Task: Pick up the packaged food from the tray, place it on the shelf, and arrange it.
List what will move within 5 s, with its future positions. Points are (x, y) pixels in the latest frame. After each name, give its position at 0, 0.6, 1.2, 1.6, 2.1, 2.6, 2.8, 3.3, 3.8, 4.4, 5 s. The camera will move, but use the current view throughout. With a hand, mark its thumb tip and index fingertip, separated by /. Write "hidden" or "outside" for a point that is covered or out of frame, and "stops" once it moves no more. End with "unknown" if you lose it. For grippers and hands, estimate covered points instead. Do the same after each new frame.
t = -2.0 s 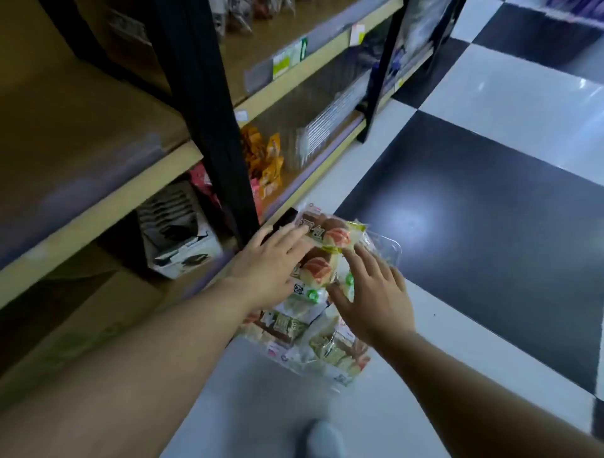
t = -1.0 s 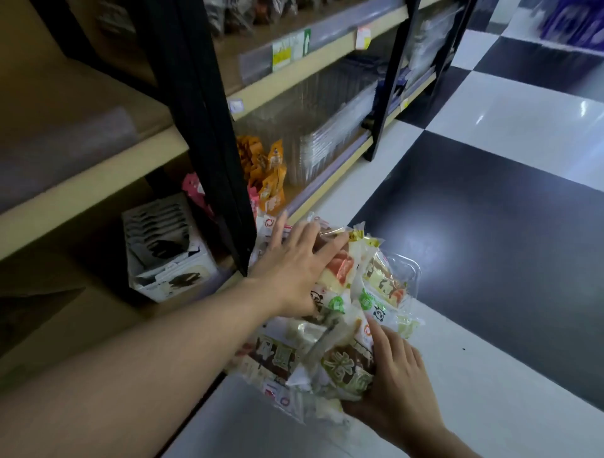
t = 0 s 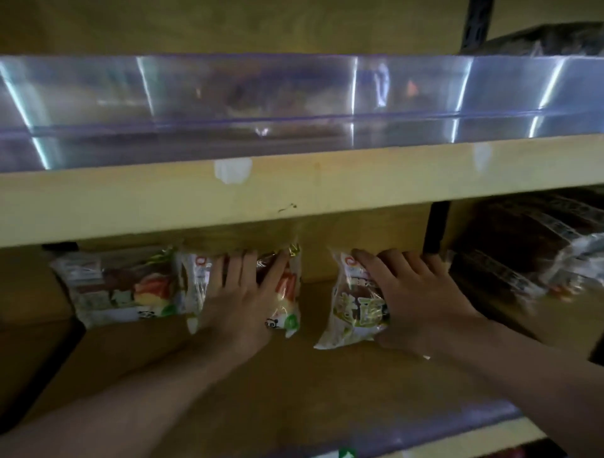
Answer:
bread packet: (243, 291) (233, 286) (234, 287) (232, 270) stops
bread packet: (377, 302) (322, 276) (324, 270) (334, 267) stops
bread packet: outside outside outside outside outside outside outside outside outside (151, 351) (85, 329)
bread packet: hidden hidden hidden hidden hidden outside outside outside outside (331, 338) (203, 306)
left hand: (269, 335)/(279, 248) (272, 302)/(261, 248) (253, 311)/(270, 265) (500, 380)/(492, 325) outside outside outside outside outside (188, 378)/(188, 288) (147, 361)/(133, 275)
right hand: (364, 340)/(356, 249) (299, 311)/(304, 250) (326, 296)/(309, 256) (523, 334)/(514, 305) outside outside outside outside outside (316, 389)/(303, 292) (174, 359)/(160, 282)

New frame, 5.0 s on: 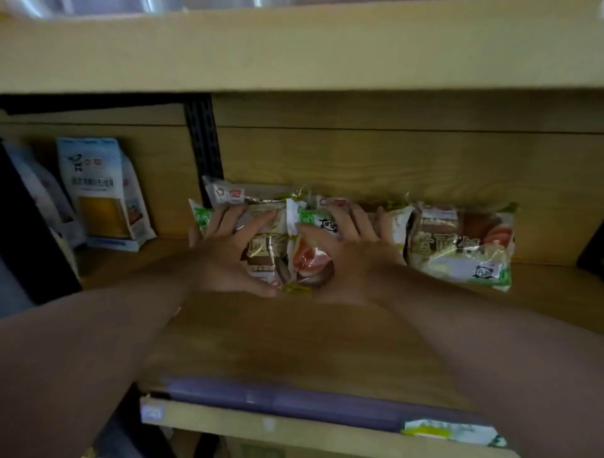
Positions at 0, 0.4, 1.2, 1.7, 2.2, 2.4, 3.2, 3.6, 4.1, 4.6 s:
bread packet: (344, 246) (358, 245) stops
bread packet: outside outside outside outside outside outside outside outside outside (350, 250)
bread packet: hidden hidden hidden hidden outside outside hidden hidden hidden (516, 241)
left hand: (277, 286)/(273, 208) (271, 254)/(268, 212) (547, 314)/(561, 257) outside outside outside unknown
right hand: (303, 291)/(298, 218) (333, 259)/(330, 215) (572, 328)/(586, 288) outside outside outside unknown

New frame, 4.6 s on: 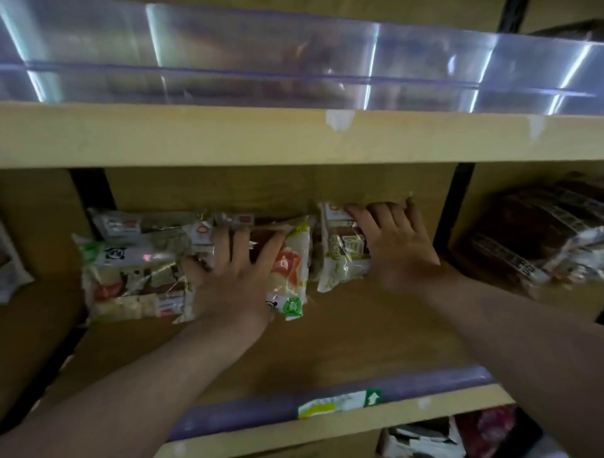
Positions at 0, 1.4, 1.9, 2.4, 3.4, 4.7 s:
bread packet: (250, 267) (242, 289) (132, 292) (129, 298) hidden hidden
bread packet: (366, 246) (351, 265) (345, 271) (350, 271) hidden hidden
left hand: (277, 301)/(276, 220) (269, 327)/(272, 247) (174, 335)/(166, 247) (227, 299)/(196, 238) outside outside
right hand: (363, 266)/(348, 203) (331, 279)/(348, 225) (316, 278)/(323, 226) (342, 276)/(347, 231) outside outside

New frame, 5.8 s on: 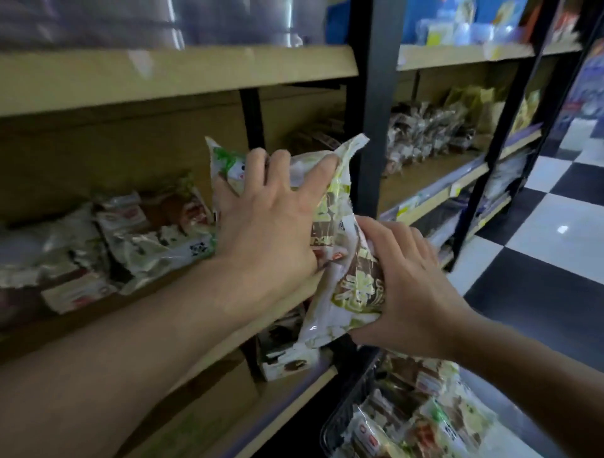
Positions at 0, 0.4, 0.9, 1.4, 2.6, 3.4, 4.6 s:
bread packet: (288, 203) (64, 242) (44, 301) (38, 299) (32, 264) stops
bread packet: (354, 288) (205, 255) (165, 247) (161, 246) (171, 240) stops
bread packet: hidden hidden hidden hidden hidden (379, 424) (364, 364)
bread packet: (445, 448) (445, 448) (445, 448) (445, 448) (445, 448) (426, 438) (440, 321)
left hand: (333, 243)/(332, 146) (119, 264)/(61, 168) (117, 320)/(56, 231) (94, 293)/(56, 238) (341, 308)/(340, 269) outside/(401, 445) (389, 389)/(398, 328)
right hand: (342, 335)/(350, 218) (183, 321)/(167, 210) (151, 294)/(99, 218) (137, 277)/(121, 215) (351, 303)/(358, 262) outside/(428, 412) (415, 366)/(422, 306)

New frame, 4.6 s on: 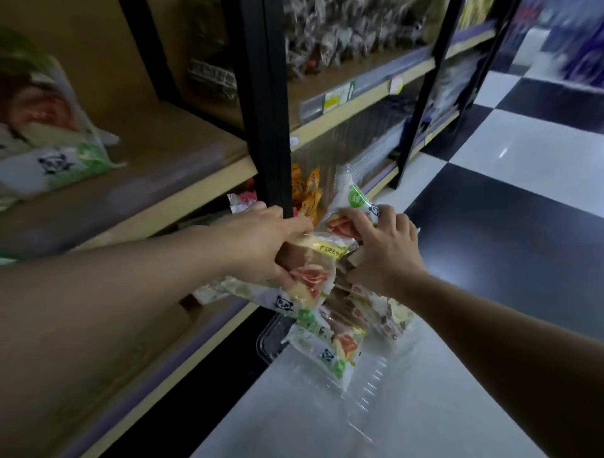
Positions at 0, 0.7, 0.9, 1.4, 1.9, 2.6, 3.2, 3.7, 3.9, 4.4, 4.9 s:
bread packet: (283, 269) outside outside outside outside outside outside outside stops
bread packet: (363, 219) outside outside outside outside outside outside outside outside hidden hidden
bread packet: (354, 270) (354, 270) (354, 270) (354, 270) (354, 270) (354, 270) (354, 270) (354, 270) (354, 270) (354, 270) (367, 270)
bread packet: (385, 312) (385, 312) (385, 312) (385, 312) (385, 312) (385, 312) (385, 312) (385, 312) (385, 312) (385, 312) (398, 302)
left hand: (301, 286)/(314, 227) outside outside outside outside outside outside outside (47, 202)/(30, 148) (338, 273)/(336, 250) (359, 291)/(380, 252)
right hand: (336, 265)/(343, 204) (91, 162)/outside outside outside outside outside outside outside (116, 185)/(100, 139) (366, 251)/(370, 227) (376, 312)/(393, 281)

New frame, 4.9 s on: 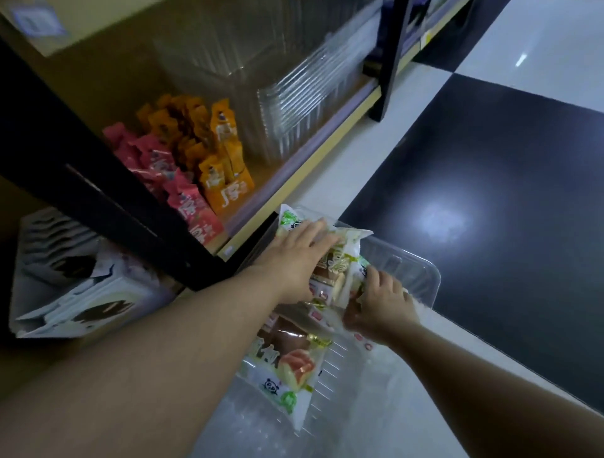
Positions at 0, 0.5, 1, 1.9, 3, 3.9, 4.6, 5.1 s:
bread packet: (321, 257) (323, 260) (303, 239) hidden hidden hidden hidden hidden
bread packet: (373, 297) (376, 298) (395, 278) hidden hidden hidden hidden hidden
left hand: (310, 292)/(340, 228) (315, 296)/(349, 233) (327, 300)/(364, 181) unknown
right hand: (339, 314)/(367, 264) (331, 315)/(366, 258) (324, 299)/(371, 217) unknown

